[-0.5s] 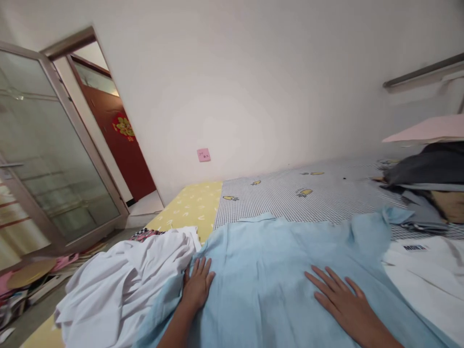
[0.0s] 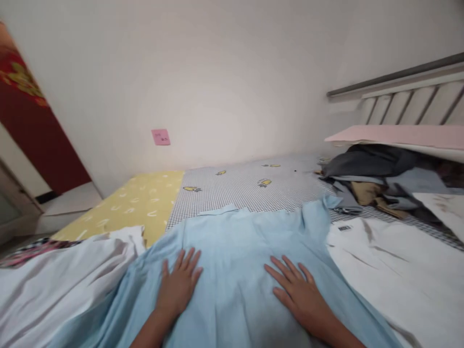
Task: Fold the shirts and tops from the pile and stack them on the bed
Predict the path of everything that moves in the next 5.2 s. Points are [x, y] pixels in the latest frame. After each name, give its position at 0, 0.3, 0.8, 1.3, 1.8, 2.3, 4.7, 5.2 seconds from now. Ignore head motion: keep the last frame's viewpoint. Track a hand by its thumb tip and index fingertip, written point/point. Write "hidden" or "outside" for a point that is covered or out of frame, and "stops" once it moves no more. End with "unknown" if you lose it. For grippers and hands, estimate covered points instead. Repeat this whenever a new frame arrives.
light blue collared shirt: [239, 290] [239, 290] [239, 290] [239, 290] [239, 290] [245, 293] [248, 305] [248, 305]
left hand: [198, 263]/[202, 247] [194, 236]/[190, 227] [205, 309]/[216, 280] outside outside outside [183, 253]/[177, 243] outside
right hand: [276, 290]/[267, 270] [277, 290]/[267, 269] [273, 289]/[266, 268] outside/[256, 314] [276, 336]/[264, 297] [259, 333]/[252, 303] [262, 329]/[251, 302] [261, 328]/[253, 299]

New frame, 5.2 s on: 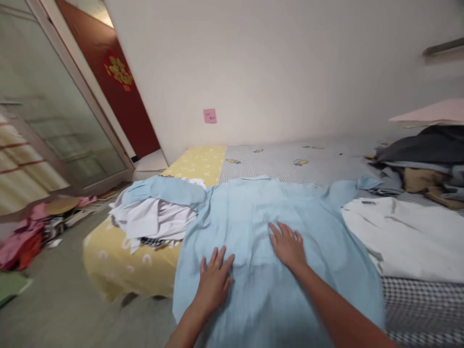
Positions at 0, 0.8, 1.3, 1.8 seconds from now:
light blue collared shirt: [265, 251] [295, 251] [295, 247] [285, 243]
left hand: [226, 281]/[234, 260] [184, 325]/[185, 323] [177, 320]/[178, 296] outside
right hand: [274, 235]/[271, 225] outside outside [235, 289]/[231, 287]

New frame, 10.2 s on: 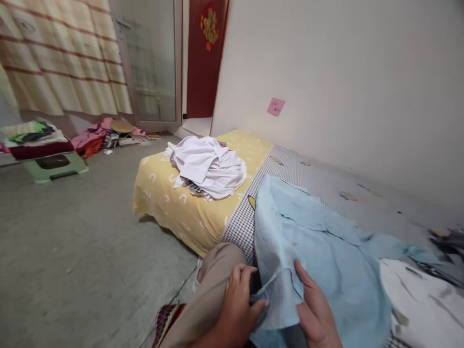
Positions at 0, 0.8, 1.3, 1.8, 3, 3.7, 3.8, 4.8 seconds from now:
light blue collared shirt: [315, 261] [302, 264] [298, 243] [298, 243] [303, 236] [305, 227] [307, 227] [307, 231]
left hand: [260, 303]/[257, 271] [206, 281]/[213, 275] unknown
right hand: [286, 260]/[277, 258] [260, 282]/[256, 270] unknown

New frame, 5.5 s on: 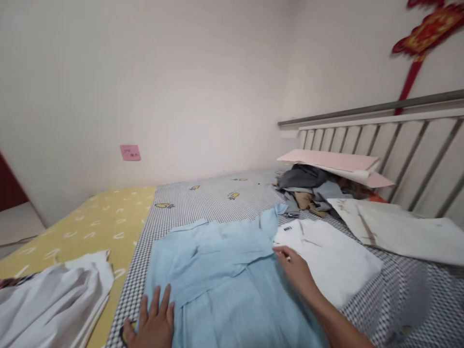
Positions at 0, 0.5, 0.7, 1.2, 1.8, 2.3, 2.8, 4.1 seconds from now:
light blue collared shirt: [228, 295] [226, 295] [222, 299] [224, 292] [228, 289] [231, 283] [232, 282] outside
left hand: [165, 306]/[167, 286] [165, 308]/[166, 289] [164, 310]/[167, 289] [165, 312]/[170, 292] [159, 321]/[171, 307] unknown
right hand: [275, 253]/[269, 252] [263, 256]/[264, 266] [257, 250]/[258, 255] [189, 281]/[181, 271] [180, 282]/[182, 265] [269, 211]/[268, 210] [267, 210]/[265, 207] outside

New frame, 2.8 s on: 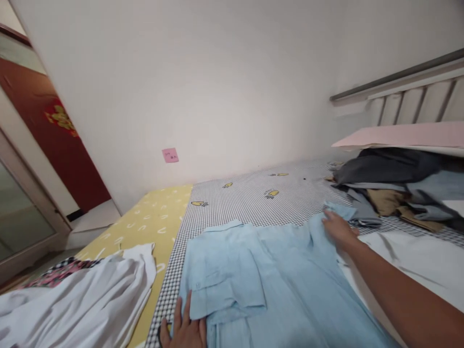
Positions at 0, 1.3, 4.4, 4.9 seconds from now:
light blue collared shirt: [276, 300] outside hidden outside
left hand: [194, 319]/[202, 301] outside unknown
right hand: [324, 215]/[319, 210] outside [293, 346]/[276, 304] unknown

